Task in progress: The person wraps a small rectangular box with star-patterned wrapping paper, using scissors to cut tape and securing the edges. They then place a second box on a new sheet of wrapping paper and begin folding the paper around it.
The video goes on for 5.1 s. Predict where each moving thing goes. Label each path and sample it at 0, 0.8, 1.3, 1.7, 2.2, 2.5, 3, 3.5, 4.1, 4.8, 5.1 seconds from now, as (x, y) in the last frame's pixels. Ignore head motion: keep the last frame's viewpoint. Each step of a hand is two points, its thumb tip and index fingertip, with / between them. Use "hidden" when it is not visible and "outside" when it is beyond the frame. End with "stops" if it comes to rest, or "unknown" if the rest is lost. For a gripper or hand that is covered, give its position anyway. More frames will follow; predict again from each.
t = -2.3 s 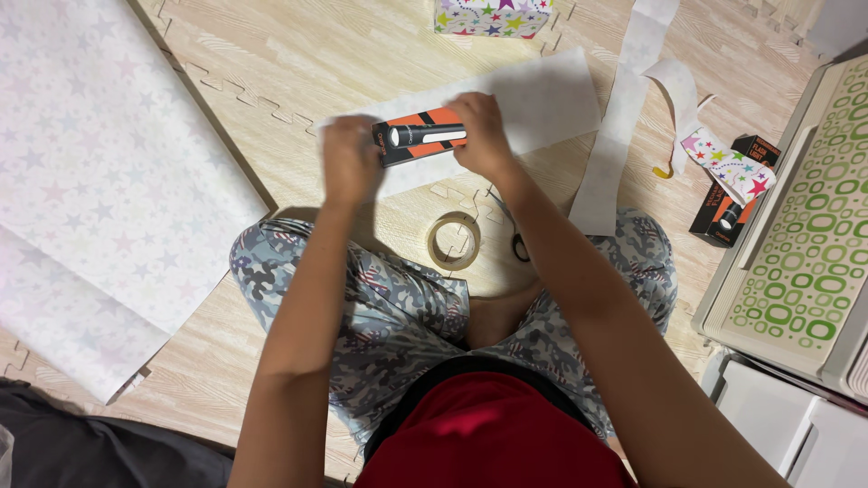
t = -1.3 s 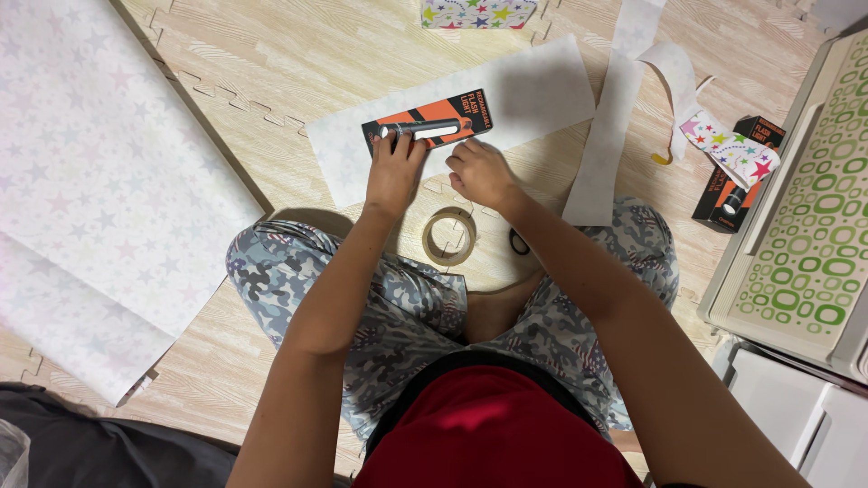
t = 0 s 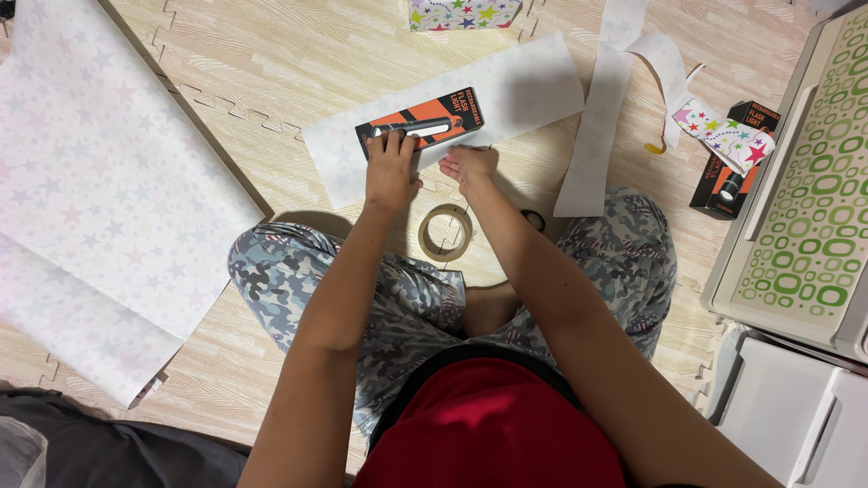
orange and black flashlight box: (422, 125) (421, 125) (424, 127) (424, 127) (423, 128) (419, 127) (441, 123) (448, 123) (450, 123) (449, 123) (454, 128)
cut rectangle of star wrapping paper: (488, 103) (484, 97) (481, 89) (482, 91) (479, 84) (478, 83) (450, 95) (453, 97) stops
left hand: (418, 188)/(413, 138) (401, 151)/(405, 139) (401, 151)/(403, 147) (381, 161)/(401, 145) (387, 164)/(403, 145) (386, 165)/(400, 139) (358, 174)/(363, 125) (413, 105)/(395, 96) (416, 107)/(413, 87) (423, 100)/(423, 91) (423, 108)/(434, 106)
right hand: (452, 148)/(456, 147) (469, 134)/(474, 125) (495, 124)/(494, 127) (514, 126)/(508, 130) (490, 145)/(477, 107) (461, 136)/(430, 94) (484, 119)/(459, 93) (470, 138)/(459, 94) (474, 135)/(462, 96) (474, 139)/(464, 94) (482, 143)/(463, 76)

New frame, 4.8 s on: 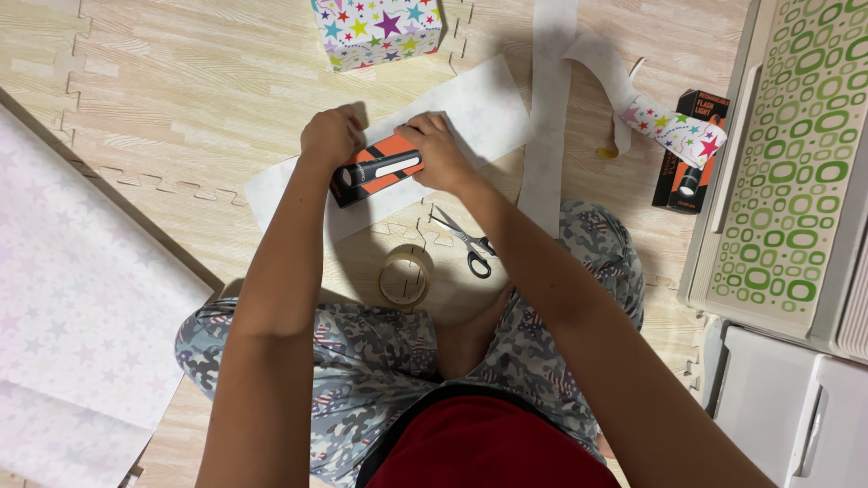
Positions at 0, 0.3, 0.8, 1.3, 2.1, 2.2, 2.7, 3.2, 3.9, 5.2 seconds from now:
cut rectangle of star wrapping paper: (396, 129) (390, 136) (399, 194) (396, 198) (398, 195) (400, 196) (403, 192) (403, 191) (396, 200) (373, 231)
long narrow wrapping paper strip: (548, 115) (548, 115) (548, 115) (548, 115) (548, 115) (548, 115) (548, 115) (548, 115) (548, 115) (533, 126)
left hand: (358, 140)/(357, 129) (359, 151)/(370, 146) (351, 179)/(353, 166) (311, 194)/(317, 179) (379, 200)/(367, 165) (379, 200)/(367, 167) (374, 202)/(368, 164) (376, 199)/(367, 166) (377, 202)/(367, 167) (379, 195)/(373, 163)
right hand: (417, 174)/(397, 132) (426, 177)/(392, 113) (419, 180)/(396, 128) (415, 185)/(399, 135) (414, 182)/(410, 131) (418, 179)/(420, 125) (434, 177)/(441, 172) (432, 161)/(437, 166) (426, 165)/(430, 166) (518, 169)/(550, 166)

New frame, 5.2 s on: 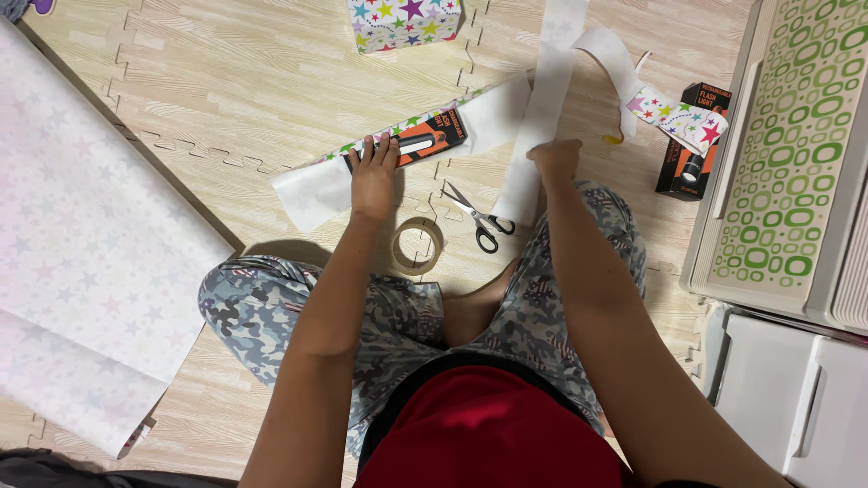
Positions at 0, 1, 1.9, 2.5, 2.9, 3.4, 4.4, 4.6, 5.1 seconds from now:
orange and black flashlight box: (410, 142) (403, 145) (448, 136) (627, 146) (625, 181) stops
cut rectangle of star wrapping paper: (414, 125) (414, 125) (414, 125) (417, 138) (421, 136) (512, 109) (701, 41) (637, 57) (637, 57)
long narrow wrapping paper strip: (545, 108) (413, 114) (646, 74) (646, 74) (646, 74) (646, 74) hidden hidden hidden
large star wrapping paper sheet: (88, 244) (88, 244) (88, 244) (88, 244) (88, 244) (88, 244) (88, 244) (88, 244) (113, 251)
left hand: (397, 170)/(392, 140) (391, 173)/(386, 143) (426, 162)/(423, 109) (425, 127)/(408, 86) (427, 129)/(407, 95) (540, 46)/(539, 41) (531, 82)/(529, 76) (410, 93)/(404, 91) (164, 308)/(126, 334)
right hand: (529, 153)/(561, 150) (496, 94)/(490, 90) (479, 163)/(472, 94) (610, 185)/(656, 149) (611, 193)/(652, 170) (509, 135)/(509, 135) (597, 54)/(637, 19) (436, 111)/(437, 97) (216, 258)/(217, 243)

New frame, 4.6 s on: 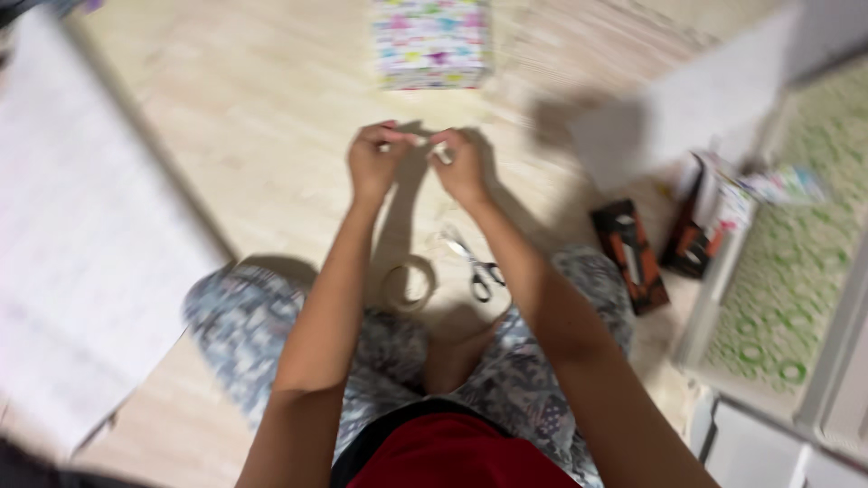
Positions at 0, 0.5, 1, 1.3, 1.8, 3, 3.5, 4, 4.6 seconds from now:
large star wrapping paper sheet: (88, 244) (107, 255) (106, 258) (115, 213) (285, 77) (356, 80) (356, 90) (355, 102) (351, 111)
left hand: (409, 139)/(403, 136) (146, 322)/(104, 345) (151, 338)/(134, 351) (131, 293)/(120, 291) (198, 223)/(169, 231) (288, 157)/(307, 157) (303, 152)/(347, 141) (325, 187)/(307, 202) (326, 217)/(278, 218)
right hand: (435, 156)/(437, 143) (200, 281)/(205, 266) (177, 249)/(191, 227) (179, 150)/(175, 130) outside (429, 151)/(433, 147) (451, 150)/(440, 147) (470, 117)/(465, 120) (436, 160)/(453, 148)

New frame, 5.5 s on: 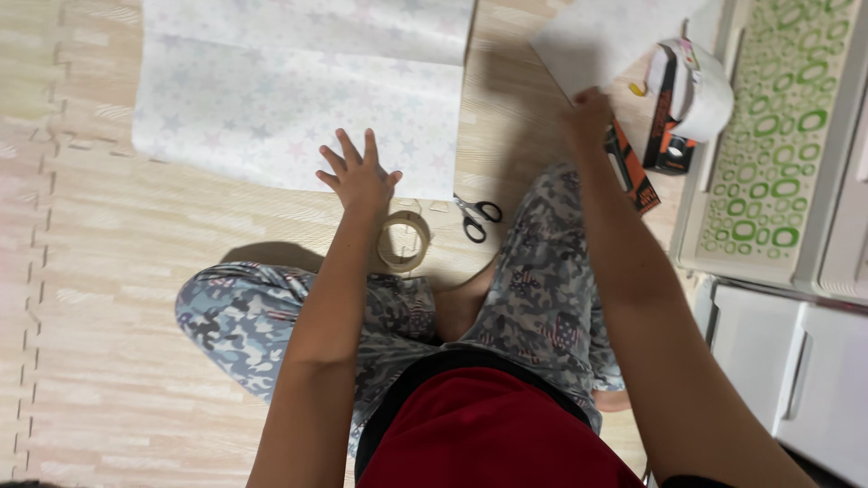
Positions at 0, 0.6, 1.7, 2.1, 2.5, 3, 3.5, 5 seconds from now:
orange and black flashlight box: (625, 163) (544, 93) (348, 146) (299, 148) (297, 146) (300, 146) (302, 147) (404, 120)
large star wrapping paper sheet: (305, 88) (307, 87) (313, 85) (329, 87) (325, 87) (321, 86) (321, 84) (313, 91)
left hand: (399, 176)/(369, 131) (404, 176)/(365, 126) (329, 197)/(294, 167) (323, 201)/(297, 180) (300, 184)/(265, 187) (330, 187)/(294, 185) (299, 181)/(267, 188) (312, 175)/(267, 189)
right hand: (560, 111)/(577, 98) (525, 110)/(537, 51) (400, 166)/(390, 123) (356, 172)/(343, 125) (353, 170)/(338, 123) (353, 172)/(339, 123) (354, 172)/(339, 125) (417, 126)/(429, 134)

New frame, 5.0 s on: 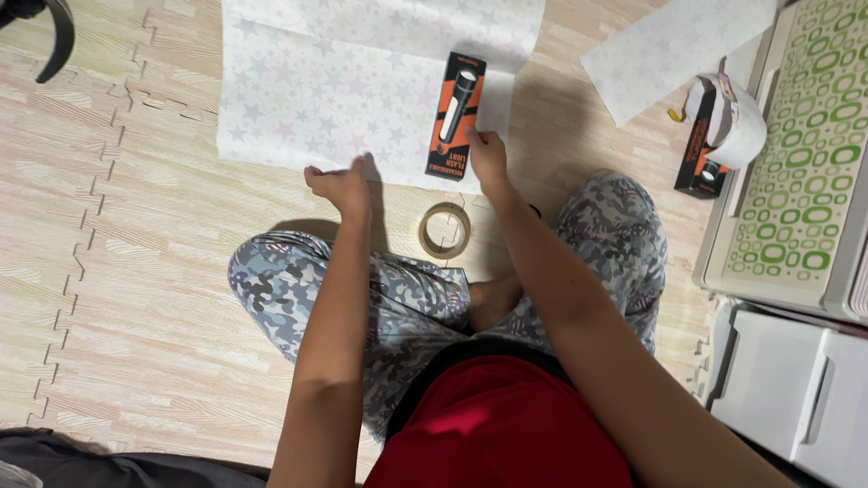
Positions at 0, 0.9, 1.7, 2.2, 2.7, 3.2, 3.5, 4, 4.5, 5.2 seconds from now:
orange and black flashlight box: (456, 117) (453, 116) (338, 128) (322, 130) (331, 122) (316, 128) (290, 145) stops
large star wrapping paper sheet: (373, 81) (367, 68) (325, 65) (320, 65) (332, 55) (315, 56) (297, 56) (297, 30) (283, 13) (290, 14)
star-wrapped gift box: hidden hidden (489, 19) (489, 19) (489, 19) (489, 19) (489, 19) (487, 5) (479, 22) outside
left hand: (360, 161)/(314, 170) (409, 162)/(389, 171) (270, 168)/(253, 165) (275, 175)/(264, 176) (276, 179)/(274, 184) (234, 176)/(228, 179) (216, 182)/(189, 191) (402, 102)/(381, 62) (426, 110)/(393, 55) (394, 95)/(385, 42)
right hand: (466, 124)/(474, 134) (451, 147)/(466, 133) (368, 158)/(376, 133) (368, 153)/(348, 110) (341, 130)/(304, 117) (340, 124)/(291, 109) (404, 101)/(400, 87) (480, 22)/outside (439, 25)/outside outside

